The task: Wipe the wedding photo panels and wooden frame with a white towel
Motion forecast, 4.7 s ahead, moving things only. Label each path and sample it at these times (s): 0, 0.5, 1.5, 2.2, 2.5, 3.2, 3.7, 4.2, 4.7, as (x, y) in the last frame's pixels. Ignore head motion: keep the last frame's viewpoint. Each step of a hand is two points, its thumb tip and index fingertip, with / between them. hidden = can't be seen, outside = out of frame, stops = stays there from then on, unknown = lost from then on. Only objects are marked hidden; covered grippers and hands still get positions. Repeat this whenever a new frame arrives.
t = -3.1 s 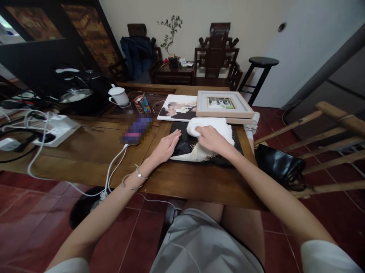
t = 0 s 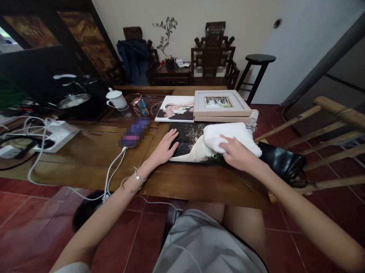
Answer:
white folded towel: (231, 137) (230, 126) (220, 132) (214, 161) (208, 142) (204, 155) (200, 129) (217, 148) (198, 125)
right hand: (228, 153)/(219, 152) (226, 137)/(219, 138) (215, 145)/(207, 145) (206, 187)/(194, 183) (201, 158)/(190, 155) (196, 178)/(186, 175) (193, 143)/(183, 140) (218, 169)/(207, 170) (191, 135)/(184, 133)

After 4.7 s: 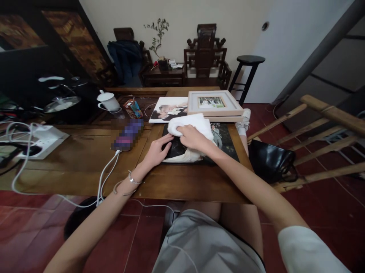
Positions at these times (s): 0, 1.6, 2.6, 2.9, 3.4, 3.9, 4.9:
white folded towel: (192, 126) (328, 117) (253, 152) (245, 156) (238, 156) stops
dark wedding photo panel with white back and stand: (200, 143) (263, 94) (195, 146) stops
left hand: (172, 143)/(177, 139) (188, 147)/(181, 138) (162, 140)/(167, 140) (165, 136)/(168, 138) (171, 150)/(166, 145) (171, 149)/(162, 152) (177, 143)/(176, 134)
right hand: (185, 136)/(178, 134) (272, 107)/(297, 106) unknown

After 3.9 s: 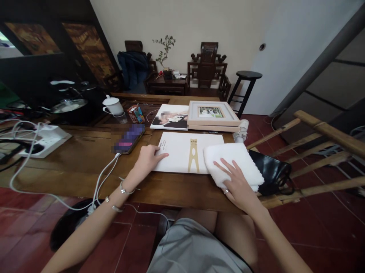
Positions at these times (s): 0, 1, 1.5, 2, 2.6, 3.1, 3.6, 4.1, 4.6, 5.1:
white folded towel: (232, 165) (232, 166) (222, 142) (225, 164) (220, 141) (226, 163) (222, 145) (224, 158) (222, 152) (200, 152)
left hand: (169, 154)/(161, 157) (175, 149)/(175, 140) (175, 149)/(175, 140) (175, 150)/(175, 140) (175, 149)/(175, 140) (175, 149)/(175, 140) (175, 149)/(176, 140) (175, 148)/(175, 139) (172, 146)/(174, 138) (170, 145)/(172, 138)
right hand: (226, 186)/(222, 190) (230, 190)/(226, 195) (215, 157)/(210, 154) (217, 187)/(211, 185) (214, 157)/(207, 155) (222, 186)/(212, 186) (219, 161)/(211, 160) (220, 177)/(212, 178) (213, 165)/(207, 164) (191, 169)/(182, 166)

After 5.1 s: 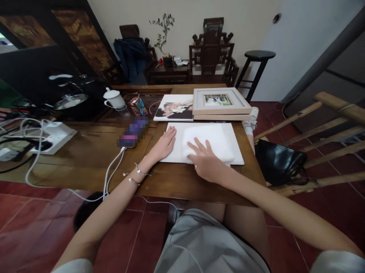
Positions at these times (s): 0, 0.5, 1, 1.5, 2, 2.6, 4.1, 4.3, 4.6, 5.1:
white folded towel: (208, 144) (206, 141) (204, 147) (198, 137) (199, 150) (200, 136) (182, 121) (201, 124) (230, 126) (240, 153)
right hand: (199, 162)/(189, 159) (199, 157)/(189, 154) (191, 166)/(185, 163) (189, 153)/(179, 150) (183, 170)/(179, 167) (191, 150)/(182, 148) (170, 123)/(167, 125) (189, 120)/(186, 123) (225, 133)/(219, 135) (241, 177)/(232, 179)

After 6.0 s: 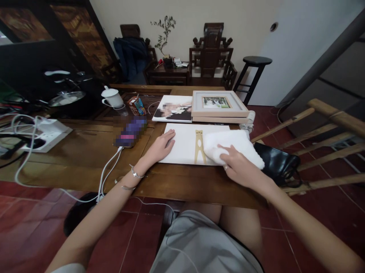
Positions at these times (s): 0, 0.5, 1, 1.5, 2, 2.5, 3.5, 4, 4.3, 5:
white folded towel: (233, 147) (231, 147) (218, 135) (218, 162) (208, 131) (209, 161) (204, 148) (200, 146) (197, 132) (200, 150)
right hand: (227, 165)/(220, 166) (229, 162)/(221, 165) (209, 148)/(202, 146) (211, 184)/(200, 182) (199, 142)/(190, 138) (194, 183)/(185, 179) (191, 164)/(183, 161) (190, 161)/(181, 159) (187, 144)/(179, 140) (189, 165)/(182, 164)

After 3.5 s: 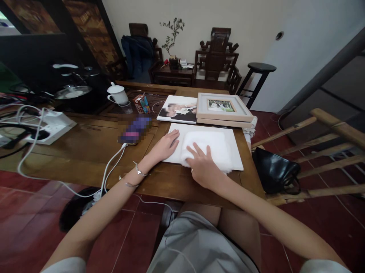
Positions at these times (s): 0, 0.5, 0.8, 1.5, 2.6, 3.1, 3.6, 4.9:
white folded towel: (207, 150) (203, 148) (201, 134) (203, 152) (208, 141) (184, 126) (217, 129) (229, 135)
right hand: (194, 165)/(186, 162) (194, 162)/(184, 160) (191, 145)/(182, 141) (192, 166)/(185, 164) (199, 154)/(193, 156) (173, 128)/(168, 129) (207, 122)/(203, 126) (220, 149)/(213, 147)

